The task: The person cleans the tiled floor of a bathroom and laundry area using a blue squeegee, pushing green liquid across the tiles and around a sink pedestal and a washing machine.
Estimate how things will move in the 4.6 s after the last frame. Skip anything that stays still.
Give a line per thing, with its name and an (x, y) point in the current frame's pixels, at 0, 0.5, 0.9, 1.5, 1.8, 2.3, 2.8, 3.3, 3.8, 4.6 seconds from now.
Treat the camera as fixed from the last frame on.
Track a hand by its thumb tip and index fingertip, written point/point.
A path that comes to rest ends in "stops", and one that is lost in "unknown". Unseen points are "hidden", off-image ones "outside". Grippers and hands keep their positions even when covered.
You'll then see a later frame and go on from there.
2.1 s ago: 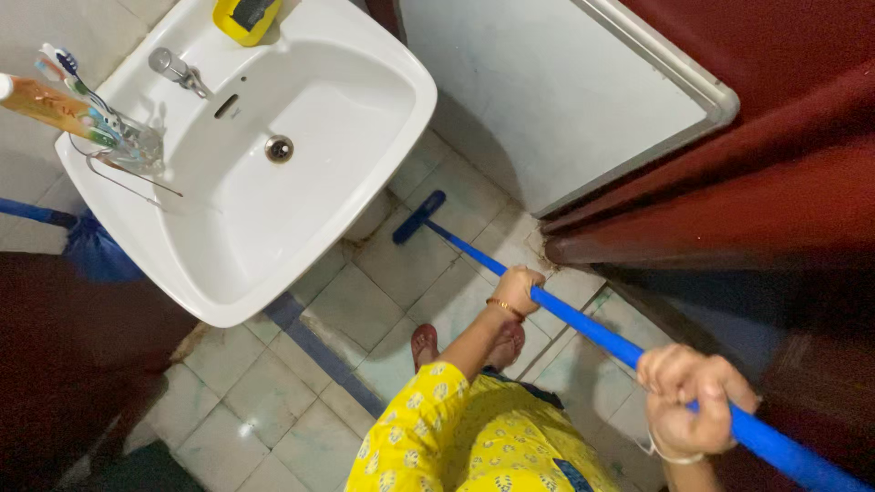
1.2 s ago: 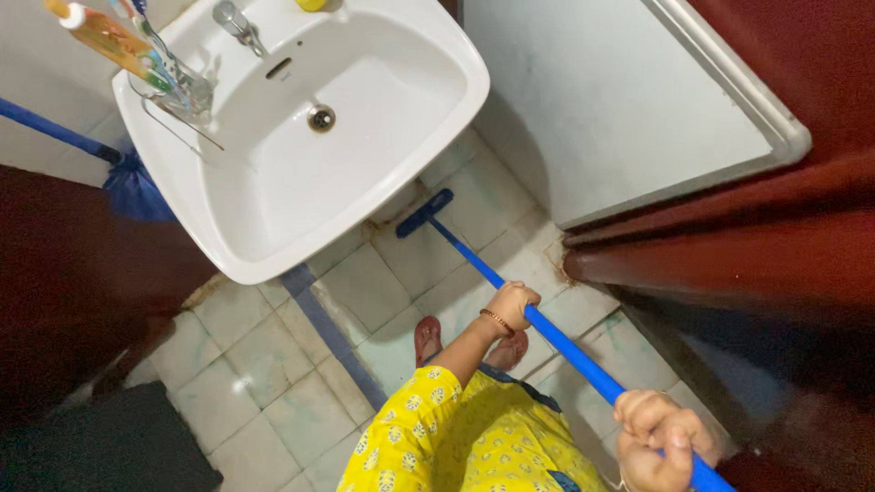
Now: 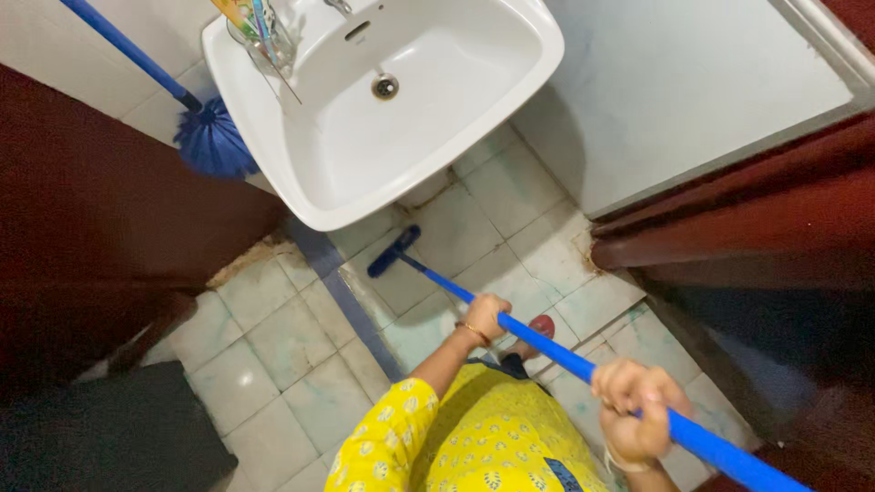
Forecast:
blue long-handled squeegee: (522, 332) (509, 343) (497, 348) (477, 368) (471, 358) (479, 369) (453, 337) (455, 354) (449, 358) (449, 365)
left hand: (512, 322)/(504, 320) (509, 339)/(503, 337) (499, 339)/(488, 337) (482, 347)/(475, 346) (484, 350)/(480, 347) (497, 369)/(490, 363) (464, 325)/(463, 321) (473, 345)/(467, 341) (467, 342)/(458, 336) (474, 354)/(465, 354)
right hand: (651, 392)/(638, 406) (653, 422)/(638, 434) (623, 440)/(613, 450) outside/(538, 485) (459, 418)/(472, 409) (474, 404)/(488, 414) (436, 367)/(444, 374) (442, 386)/(450, 395) (438, 426)/(446, 419) (436, 398)/(454, 411)

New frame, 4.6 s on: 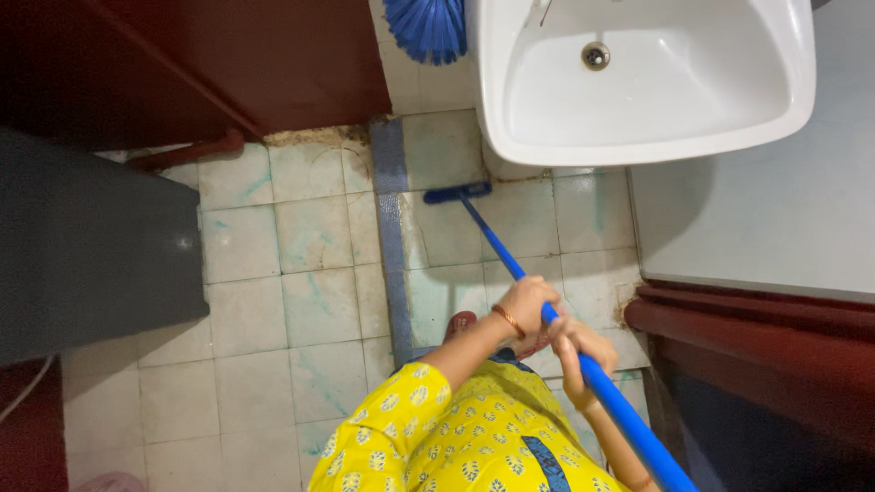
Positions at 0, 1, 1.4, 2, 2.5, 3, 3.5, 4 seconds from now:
blue long-handled squeegee: (551, 316) (572, 348) (555, 353) (555, 356) (547, 368) (573, 401) (615, 489) (580, 473)
left hand: (559, 317)/(548, 313) (577, 341)/(566, 338) (562, 347)/(551, 342) (567, 350)/(556, 348) (561, 354)/(544, 355) (583, 380)/(568, 382) (625, 460)/(610, 461) (588, 444)/(571, 444)
right hand: (560, 338)/(569, 357) (603, 377)/(600, 396) (575, 382)/(567, 395) (573, 389)/(569, 405) (562, 403)/(558, 417) (592, 447)/(587, 460) outside outside

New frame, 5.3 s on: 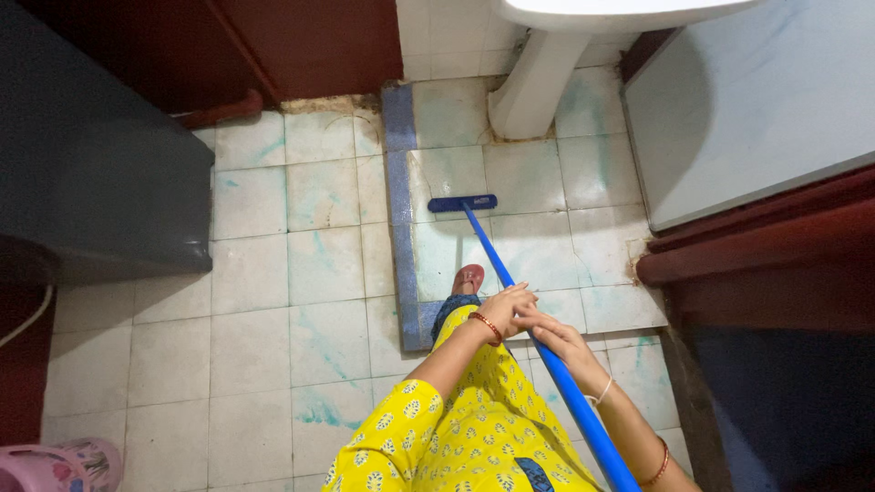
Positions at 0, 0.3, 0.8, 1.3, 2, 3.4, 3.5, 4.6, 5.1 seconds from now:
blue long-handled squeegee: (543, 348) (539, 342) (565, 336) (572, 341) (604, 371) (595, 426) (584, 417) (510, 400) (564, 443)
left hand: (524, 324)/(532, 309) (527, 327)/(531, 313) (568, 343)/(561, 334) (570, 341)/(572, 335) (592, 371)/(594, 363) (587, 424)/(591, 417) (577, 409)/(580, 405) (510, 392)/(513, 384) (560, 440)/(565, 432)
right hand: (537, 332)/(519, 323) (519, 358)/(524, 346) (587, 351)/(586, 367) (595, 355)/(588, 370) (640, 392)/(629, 403) (629, 453)/(619, 466) (608, 440)/(599, 449) (510, 430)/(504, 427) (582, 475)/(570, 488)

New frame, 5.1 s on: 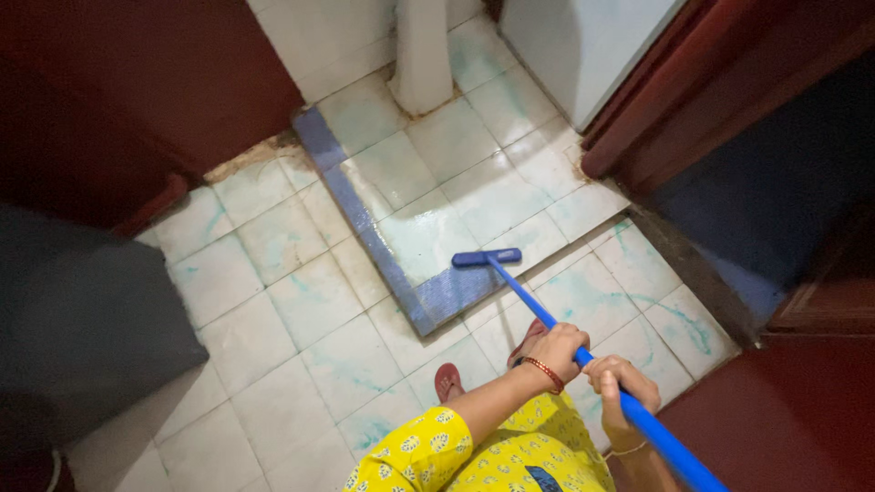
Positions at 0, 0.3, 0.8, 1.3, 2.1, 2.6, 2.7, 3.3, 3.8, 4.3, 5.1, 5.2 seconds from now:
blue long-handled squeegee: (584, 358) (623, 312) (639, 247) (651, 212) (673, 167) (667, 146) (689, 145) (727, 142) (663, 135) (682, 124) (691, 69) (693, 68)
left hand: (582, 361)/(583, 352) (613, 323)/(614, 311) (627, 255)/(623, 250) (623, 224)/(624, 218) (668, 181)/(643, 174) (642, 151)/(630, 140) (672, 158)/(651, 146) (711, 153)/(684, 153) (648, 136)/(634, 132) (651, 148)/(638, 127) (658, 174)/(627, 141) (656, 176)/(624, 146)
right hand: (607, 371)/(603, 388) (654, 320)/(646, 331) (669, 245)/(664, 252) (722, 230)/(723, 236) (733, 176)/(731, 182) (723, 131)/(715, 138) (745, 137)/(732, 140) (791, 128)/(781, 125) (709, 121)/(701, 122) (739, 101)/(735, 114) (659, 52)/(660, 60) (663, 53)/(665, 62)

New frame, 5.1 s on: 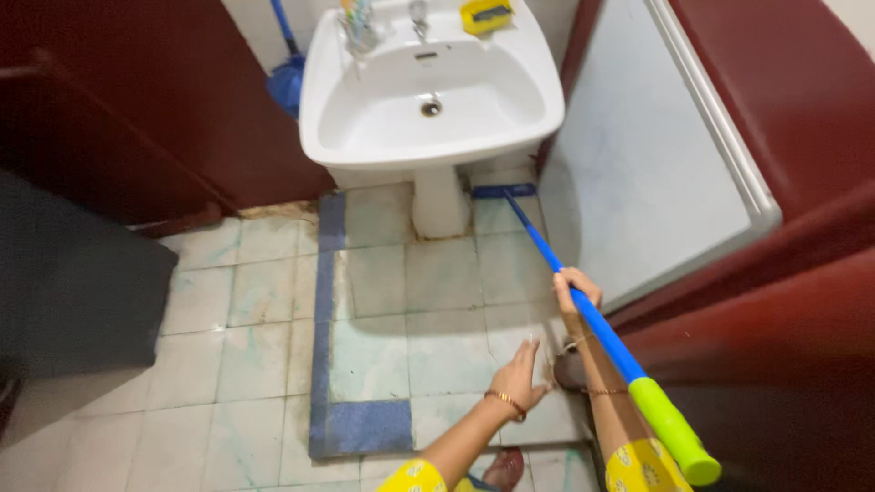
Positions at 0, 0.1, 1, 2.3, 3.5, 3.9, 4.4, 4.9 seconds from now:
blue long-handled squeegee: (585, 307) (588, 307) (608, 268) (490, 446) outside outside outside outside
left hand: (547, 389)/(532, 340) (542, 391)/(526, 344) (507, 388)/(497, 350) (498, 433)/(506, 416) outside outside outside outside
right hand: (559, 277)/(559, 284) (564, 280)/(564, 288) (576, 240)/(574, 246) outside outside outside outside outside

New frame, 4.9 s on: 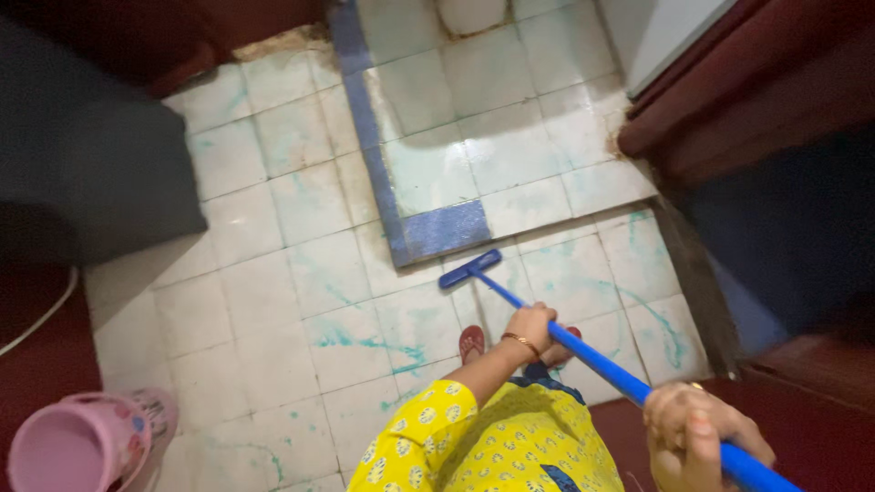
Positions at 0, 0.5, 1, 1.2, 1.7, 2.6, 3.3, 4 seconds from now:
blue long-handled squeegee: (576, 346) (592, 361) (604, 357) (625, 354) (702, 357) (694, 352) (632, 341) (609, 303)
left hand: (559, 327)/(551, 325) (571, 340)/(571, 337) (577, 338)/(570, 327) (611, 339)/(594, 312) (647, 335)/(648, 325) (637, 323)/(642, 322) (605, 321)/(606, 325) (588, 284)/(591, 289)
right hand: (699, 416)/(686, 429) (696, 445)/(687, 466) outside outside outside outside (682, 452)/(664, 456) (645, 371)/(623, 375)

